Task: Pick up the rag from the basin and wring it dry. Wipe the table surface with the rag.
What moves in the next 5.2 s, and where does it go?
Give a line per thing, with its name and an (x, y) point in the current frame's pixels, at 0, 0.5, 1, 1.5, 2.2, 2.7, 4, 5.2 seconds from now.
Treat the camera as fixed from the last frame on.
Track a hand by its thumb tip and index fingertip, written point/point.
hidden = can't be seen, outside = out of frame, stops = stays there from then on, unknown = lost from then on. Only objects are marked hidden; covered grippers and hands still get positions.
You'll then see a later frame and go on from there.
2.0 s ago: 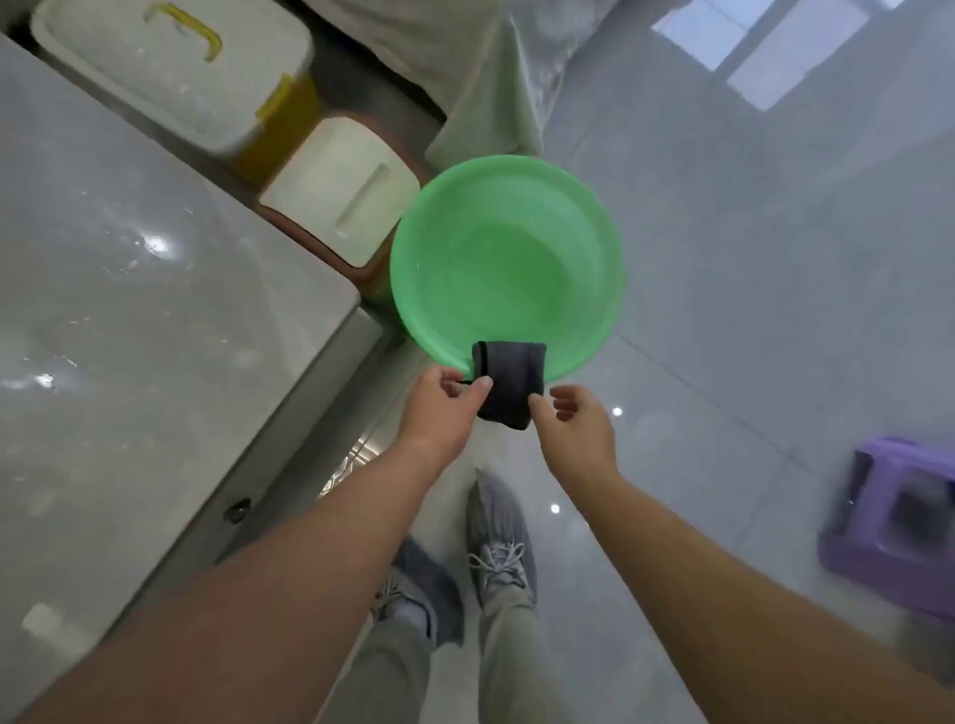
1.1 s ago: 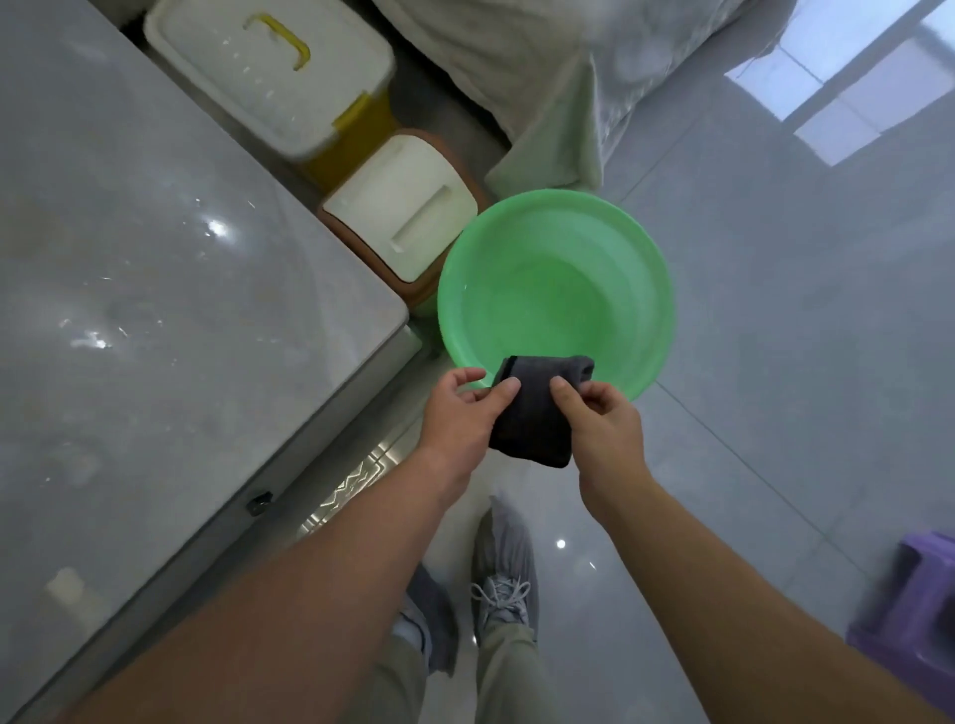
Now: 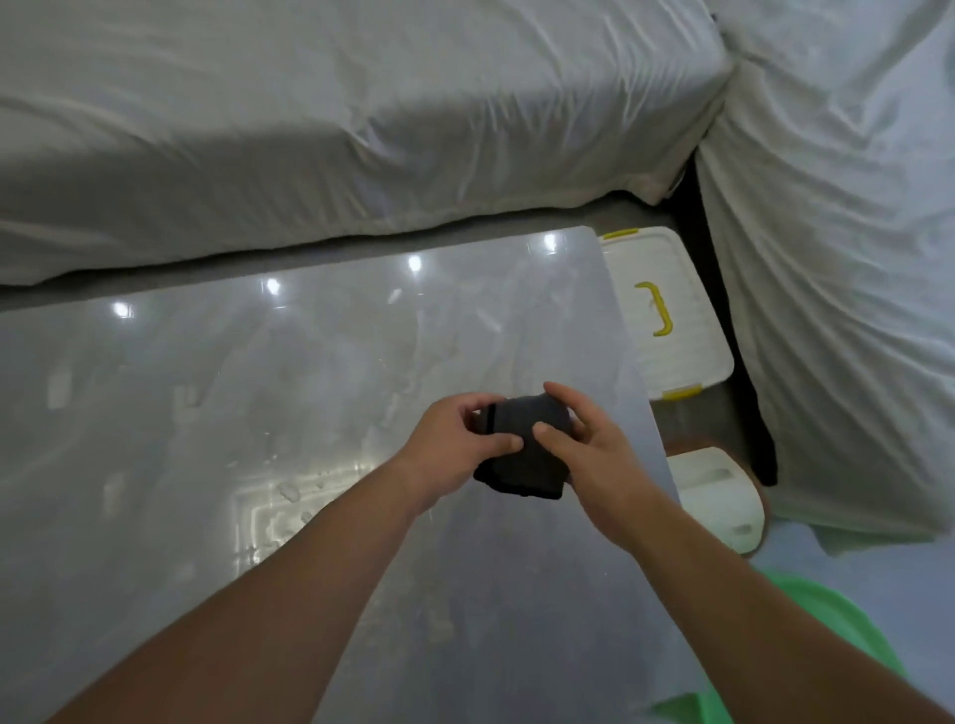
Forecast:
dark gray folded rag: (527, 445) (546, 351) (593, 251) (525, 258) (516, 259) (518, 254) (479, 343) (549, 378)
left hand: (518, 443)/(516, 407) (535, 341)/(527, 335) (485, 280)/(473, 273) (441, 303)/(418, 275) (409, 312)/(389, 283) (386, 315)/(377, 289) (387, 364)/(371, 326) (427, 428)/(403, 385)
right hand: (533, 430)/(542, 386) (556, 341)/(558, 334) (584, 264)/(599, 245) (503, 282)/(506, 247) (517, 291)/(505, 266) (506, 280)/(504, 242) (464, 367)/(466, 325) (539, 406)/(534, 360)

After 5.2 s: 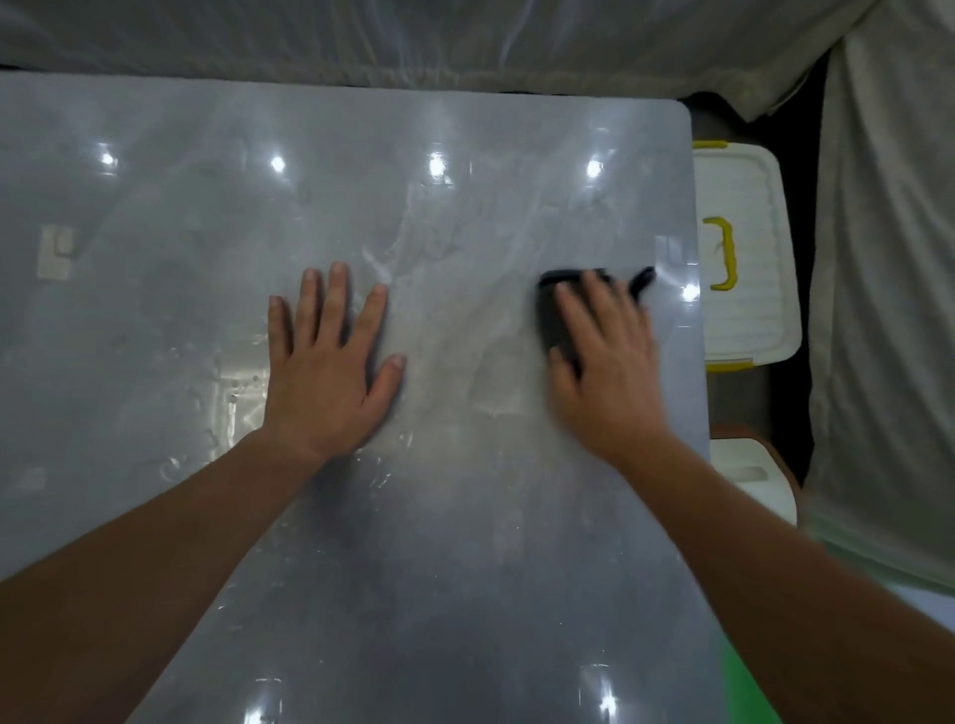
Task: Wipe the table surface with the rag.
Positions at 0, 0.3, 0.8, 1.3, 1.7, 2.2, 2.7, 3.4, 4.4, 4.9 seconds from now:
dark gray folded rag: (580, 316) (482, 358) (549, 381) (589, 413) (648, 320) (535, 352) (403, 356) (431, 536) (503, 594) (612, 555)
left hand: (395, 354)/(372, 287) (396, 354)/(373, 286) (433, 386)/(407, 321) (474, 412)/(449, 346) (495, 421)/(470, 354) (378, 461)/(350, 397) (337, 488)/(324, 415) (327, 495)/(317, 421) (404, 547)/(398, 479) (477, 547)/(423, 479)
right hand: (557, 353)/(564, 287) (469, 406)/(454, 337) (543, 434)/(530, 358) (593, 462)/(574, 390) (642, 363)/(640, 296) (523, 392)/(526, 324) (401, 397)/(392, 330) (436, 582)/(415, 510) (509, 656)/(478, 580) (602, 599)/(597, 526)

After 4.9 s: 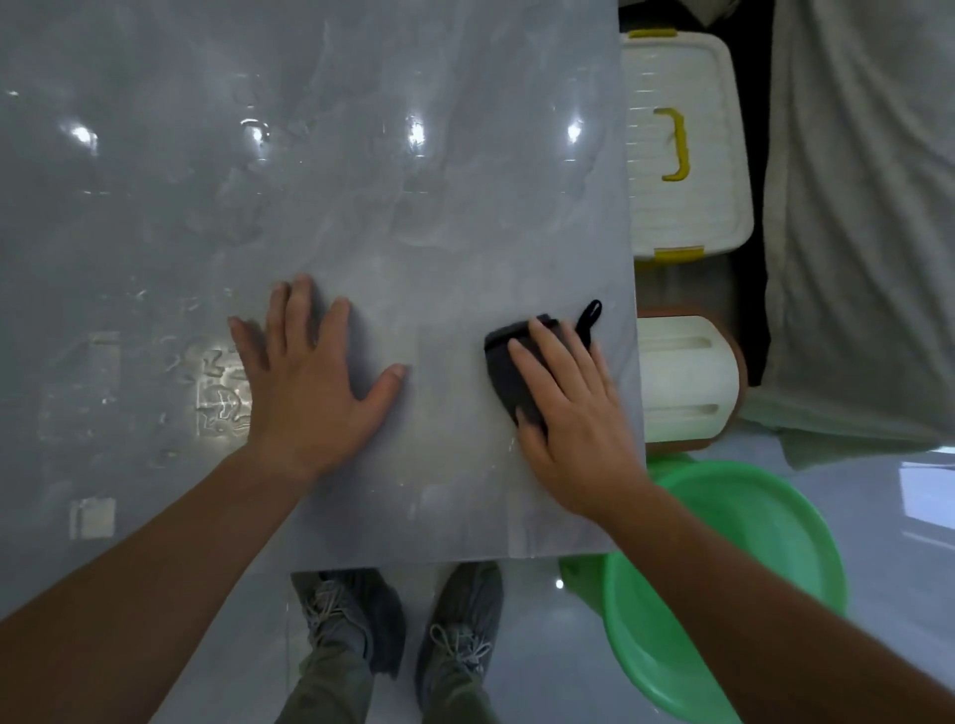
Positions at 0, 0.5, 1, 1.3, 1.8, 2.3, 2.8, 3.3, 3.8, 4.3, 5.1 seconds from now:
dark gray folded rag: (531, 369) (580, 385) (573, 465) (523, 378) (419, 413) (302, 414) (529, 480) (594, 485) (525, 451) (287, 460) (144, 472)
left hand: (399, 367)/(346, 311) (412, 366)/(380, 309) (401, 363)/(376, 309) (281, 447)/(267, 387) (261, 461)/(257, 393) (219, 468)/(230, 398) (248, 472)/(231, 402) (327, 484)/(326, 419) (340, 477)/(337, 424) (121, 459)/(126, 396) (64, 456)/(99, 390)
right hand: (522, 411)/(516, 341) (568, 420)/(568, 352) (564, 507)/(556, 435) (507, 416)/(516, 345) (405, 452)/(412, 380) (292, 462)/(291, 385) (497, 508)/(529, 444) (566, 506)/(588, 446) (504, 480)/(515, 413) (277, 505)/(266, 434) (131, 515)/(125, 442)

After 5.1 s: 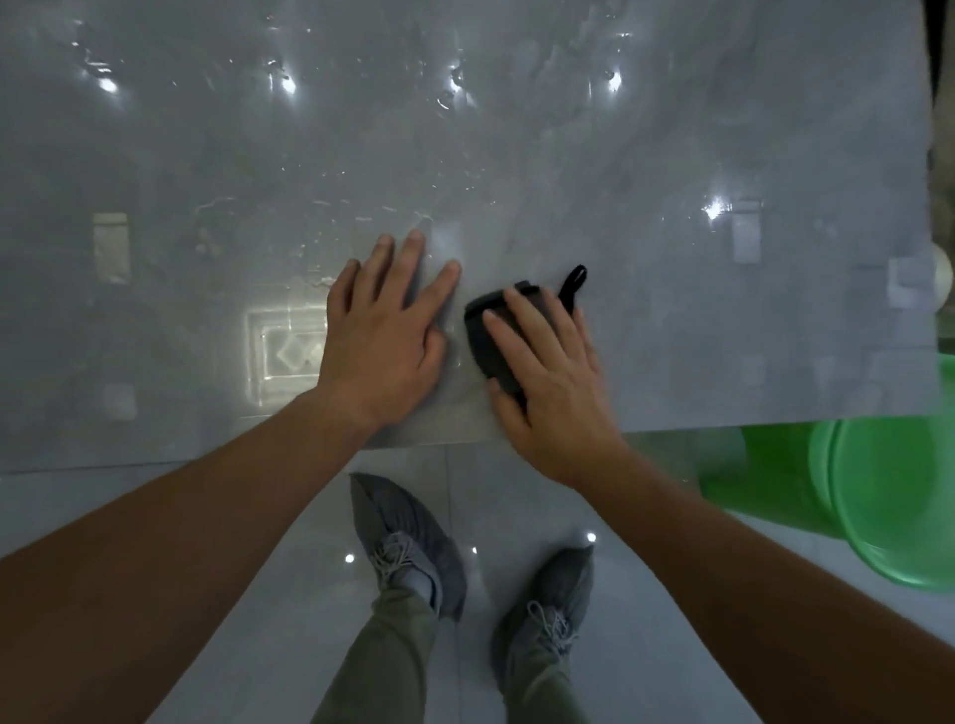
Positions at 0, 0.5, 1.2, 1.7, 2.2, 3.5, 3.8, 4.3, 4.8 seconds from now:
dark gray folded rag: (512, 337) (507, 388) (546, 181) (627, 149) (657, 51) (539, 5) outside outside outside
left hand: (435, 323)/(444, 266) (445, 318)/(450, 266) (435, 249)/(429, 186) (445, 224)/(436, 181) (473, 128)/(449, 96) outside outside outside outside
right hand: (498, 378)/(493, 309) (494, 425)/(486, 362) (524, 209)/(538, 141) (601, 177)/(620, 114) (640, 82)/(654, 15) (547, 53)/outside outside outside outside

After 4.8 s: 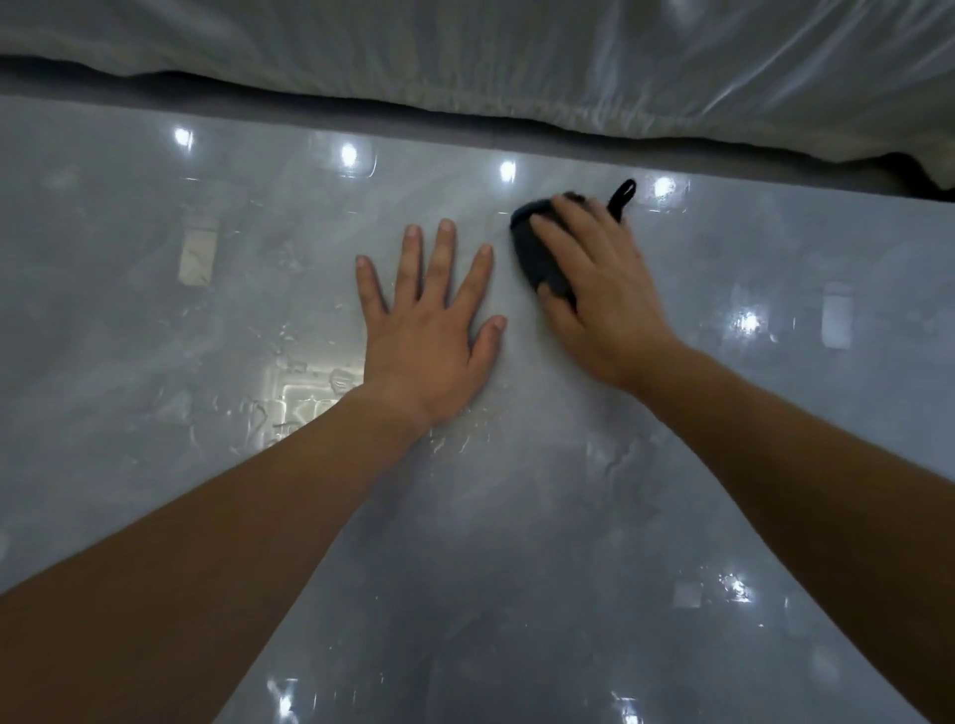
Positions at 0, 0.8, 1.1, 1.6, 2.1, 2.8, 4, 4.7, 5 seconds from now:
dark gray folded rag: (557, 246) (558, 210) (536, 275) (541, 274) (543, 310) (490, 495) (503, 428) (484, 628) (584, 453)
left hand: (496, 312)/(479, 241) (412, 344)/(397, 275) (383, 384)/(366, 316) (385, 385)/(365, 313) (385, 390)/(362, 316) (392, 435)/(370, 368) (371, 456)/(369, 398) (391, 518)/(392, 465) (394, 516)/(399, 465)
right hand: (547, 283)/(545, 216) (535, 248)/(547, 181) (532, 312)/(528, 243) (530, 306)/(534, 239) (531, 340)/(537, 274) (501, 547)/(466, 475) (500, 468)/(489, 396) (498, 693)/(459, 613) (574, 496)/(570, 418)

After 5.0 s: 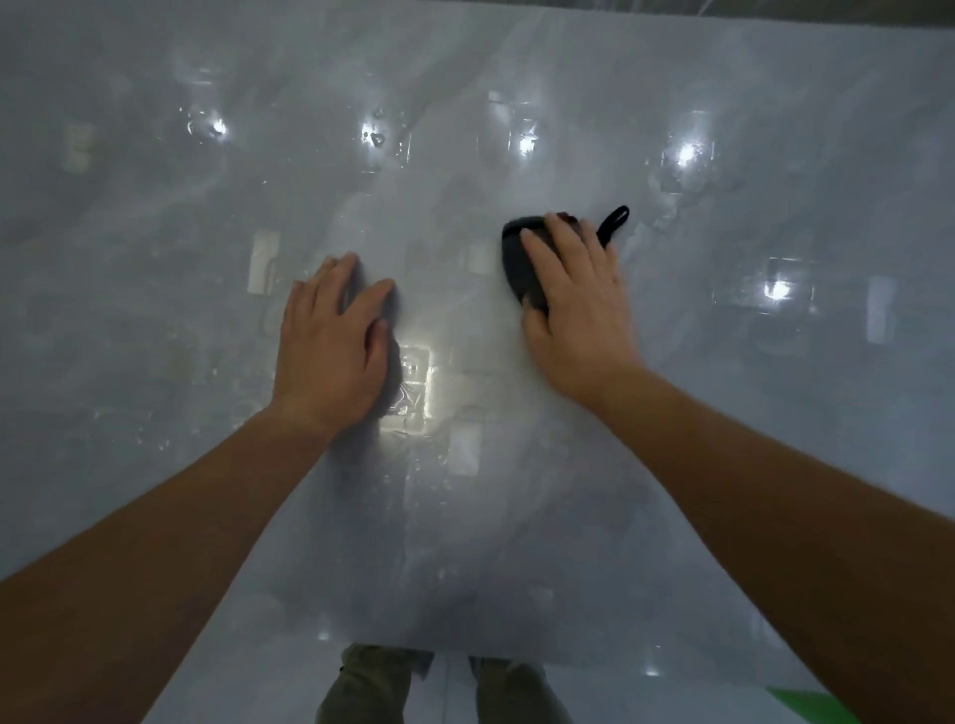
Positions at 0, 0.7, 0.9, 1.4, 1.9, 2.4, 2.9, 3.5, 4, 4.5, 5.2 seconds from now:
dark gray folded rag: (546, 264) (443, 496) (445, 438) (423, 359) (461, 385) (442, 420) (447, 476) (487, 584) (344, 457) (351, 364) (245, 406)
left hand: (374, 320)/(381, 286) (340, 390)/(342, 348) (315, 410)/(320, 366) (305, 413)/(315, 365) (300, 423)/(311, 368) (293, 471)/(304, 410) (298, 513)/(301, 452) (305, 543)/(314, 484) (218, 488)/(213, 429) (180, 402)/(187, 342) (189, 384)/(199, 328)
right hand: (537, 303)/(534, 235) (448, 545)/(419, 475) (448, 478)/(428, 410) (421, 393)/(414, 328) (449, 417)/(448, 351) (426, 446)/(436, 382) (432, 507)/(438, 440) (468, 623)/(471, 547) (340, 496)/(329, 426) (337, 395)/(346, 329) (247, 442)/(229, 378)

